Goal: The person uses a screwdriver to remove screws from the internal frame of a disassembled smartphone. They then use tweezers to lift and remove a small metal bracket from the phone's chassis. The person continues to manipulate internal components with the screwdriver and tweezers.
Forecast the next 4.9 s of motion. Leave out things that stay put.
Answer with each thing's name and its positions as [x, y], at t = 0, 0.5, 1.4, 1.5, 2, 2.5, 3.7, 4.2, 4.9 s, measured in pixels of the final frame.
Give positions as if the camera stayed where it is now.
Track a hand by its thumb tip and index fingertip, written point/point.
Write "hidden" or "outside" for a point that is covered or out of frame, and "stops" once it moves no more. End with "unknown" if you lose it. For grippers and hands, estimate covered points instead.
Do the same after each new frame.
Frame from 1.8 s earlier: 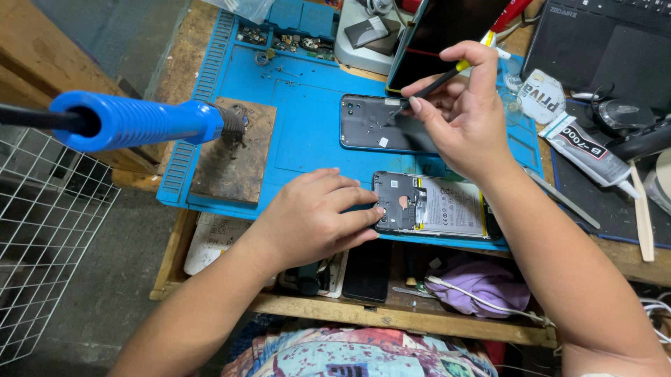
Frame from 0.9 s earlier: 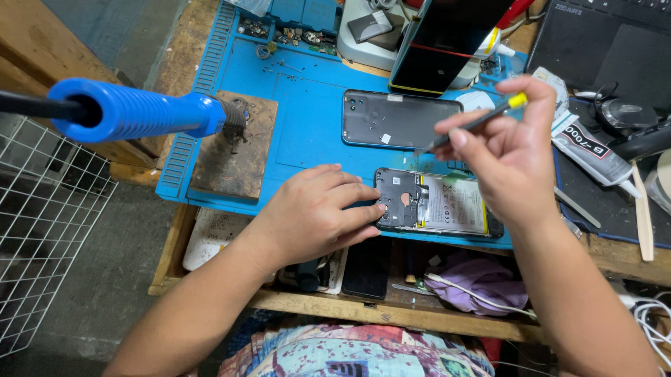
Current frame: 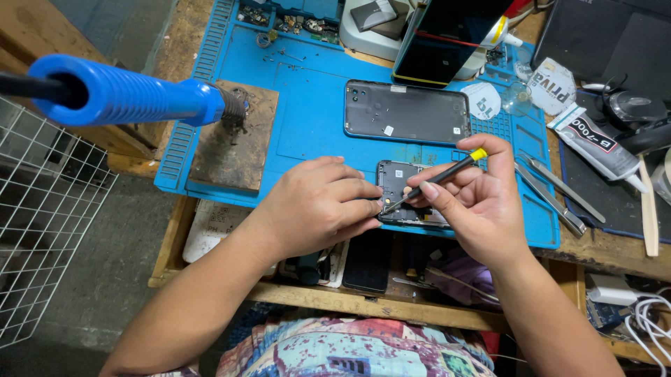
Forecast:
black screwdriver with yellow cap: [436, 180] [436, 180] [419, 194] [417, 196] [404, 207] [405, 204] [400, 216] [402, 211] [472, 140]
right hand: [431, 188]/[460, 146] [429, 189]/[457, 149] [424, 219]/[401, 202] [426, 218]/[397, 201] [423, 214]/[408, 189] [422, 213]/[406, 187] [414, 224]/[402, 202] [410, 226]/[405, 193] [442, 160]/[494, 108]

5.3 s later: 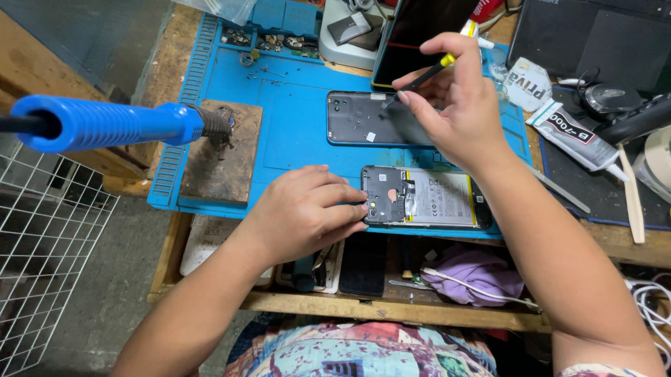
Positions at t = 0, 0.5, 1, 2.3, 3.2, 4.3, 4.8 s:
black screwdriver with yellow cap: [421, 80] [412, 87] [450, 72] [438, 207] [435, 211] [436, 207] [433, 200]
left hand: [359, 226]/[355, 212] [359, 225]/[356, 211] [358, 226]/[355, 211] [363, 227]/[365, 192] [362, 226]/[365, 195] [365, 227]/[371, 197] [365, 228]/[372, 198]
right hand: [404, 96]/[430, 49] [397, 101]/[422, 67] [437, 85]/[497, 1] [426, 213]/[465, 205] [424, 215]/[462, 210] [424, 212]/[463, 204] [419, 209]/[451, 189]

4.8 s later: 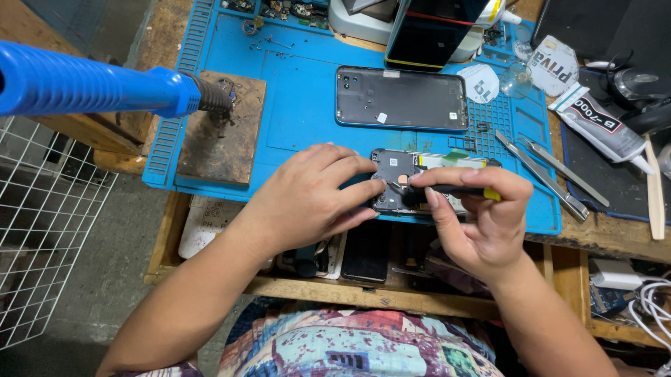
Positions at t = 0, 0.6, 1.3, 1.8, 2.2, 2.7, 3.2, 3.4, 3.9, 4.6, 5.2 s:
black screwdriver with yellow cap: [447, 188] [417, 164] [412, 169] [427, 154] [418, 161] [411, 170] [451, 119] [438, 83] [464, 74] [523, 190] [550, 114]
opened smartphone with exposed battery: [436, 183] [436, 183] [436, 183] [436, 183] [436, 183] [436, 183] [436, 183] [436, 183] [436, 183] [435, 182] [447, 132]
left hand: [372, 215]/[380, 184] [369, 218]/[370, 182] [368, 217]/[369, 184] [368, 217]/[380, 166] [370, 217]/[370, 183] [367, 219]/[370, 182] [369, 218]/[371, 182] [368, 218]/[370, 181] [368, 219]/[368, 183] [375, 211]/[384, 169] [375, 169]/[383, 110]
right hand: [430, 197]/[468, 177] [404, 181]/[420, 131] [421, 177]/[406, 131] [404, 160]/[432, 111] [415, 174]/[420, 122] [404, 186]/[405, 134] [419, 139]/[461, 70] [417, 93]/[452, 46] [449, 87]/[466, 63] [478, 225]/[464, 181] [517, 129]/[501, 116]

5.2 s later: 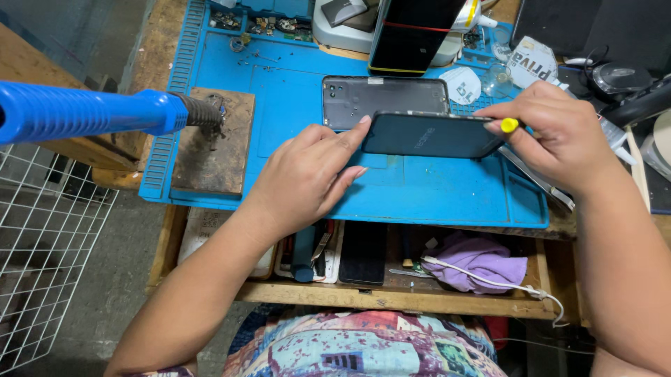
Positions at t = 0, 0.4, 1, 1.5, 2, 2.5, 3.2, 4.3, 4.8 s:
black screwdriver with yellow cap: [529, 113] [527, 109] [526, 204] [516, 210] [534, 135] [405, 83] [435, 91] [408, 211] [408, 213]
opened smartphone with exposed battery: [432, 135] [431, 133] [429, 183] [421, 184] [408, 188] stops
left hand: [364, 173]/[368, 117] [362, 176]/[365, 119] [375, 218]/[366, 134] [368, 220]/[367, 137] [352, 221]/[352, 143] [354, 222]/[350, 151] [355, 224]/[349, 150] stops
right hand: [500, 129]/[484, 117] [494, 123]/[482, 111] [473, 208]/[470, 193] [483, 219]/[456, 203] [509, 137]/[486, 119] [387, 96]/[395, 85] [412, 103]/[423, 95] [397, 214]/[410, 212] [397, 216]/[409, 214]

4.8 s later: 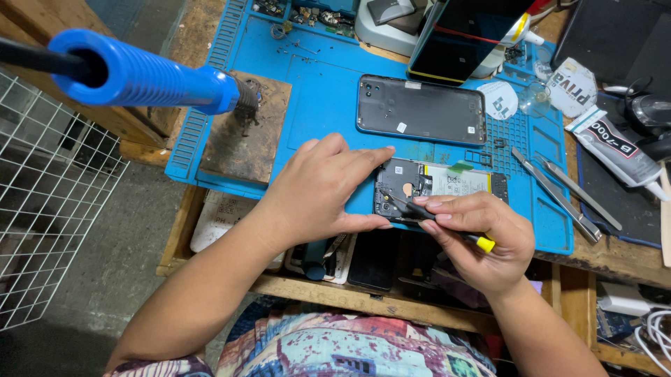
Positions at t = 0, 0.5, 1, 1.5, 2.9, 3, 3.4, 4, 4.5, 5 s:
black screwdriver with yellow cap: [439, 220] [442, 217] [441, 209] [414, 157] [412, 171] [415, 175] [413, 177] [409, 180] [406, 182] [418, 171]
left hand: [384, 229]/[391, 150] [383, 229]/[390, 149] [384, 229]/[389, 149] [385, 225]/[389, 140] [382, 227]/[390, 128] stops
right hand: [427, 222]/[442, 221] [432, 219]/[445, 218] [428, 209]/[443, 208] [395, 176]/[409, 131] [393, 184]/[404, 153] [389, 191]/[407, 155] [403, 194]/[382, 177] [418, 195]/[399, 179] [411, 193]/[406, 165] [392, 190]/[391, 168]

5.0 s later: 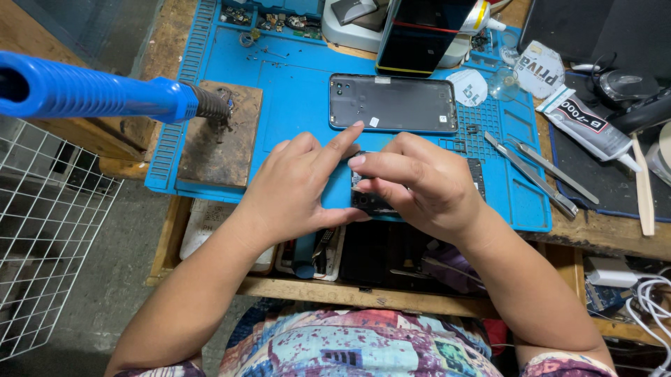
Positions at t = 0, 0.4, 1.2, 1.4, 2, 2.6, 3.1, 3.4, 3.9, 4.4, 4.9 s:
black screwdriver with yellow cap: [384, 161] [393, 152] [429, 56] [403, 64] [416, 65] [433, 136] [417, 145] stops
left hand: [362, 218]/[359, 123] [363, 221]/[356, 122] [362, 221]/[354, 122] [361, 220]/[353, 122] [360, 222]/[352, 124] [360, 223]/[348, 121] [362, 225]/[350, 121] [362, 225]/[350, 121] [362, 224]/[351, 123] [356, 223]/[348, 161] [358, 223]/[349, 165]
right hand: [365, 183]/[357, 160] [388, 167]/[409, 112] [413, 71]/[444, 28] [395, 76]/[415, 45] [406, 77]/[432, 41] [421, 147]/[454, 116] [413, 155]/[444, 126] [411, 155]/[442, 129] [411, 154]/[441, 128] stops

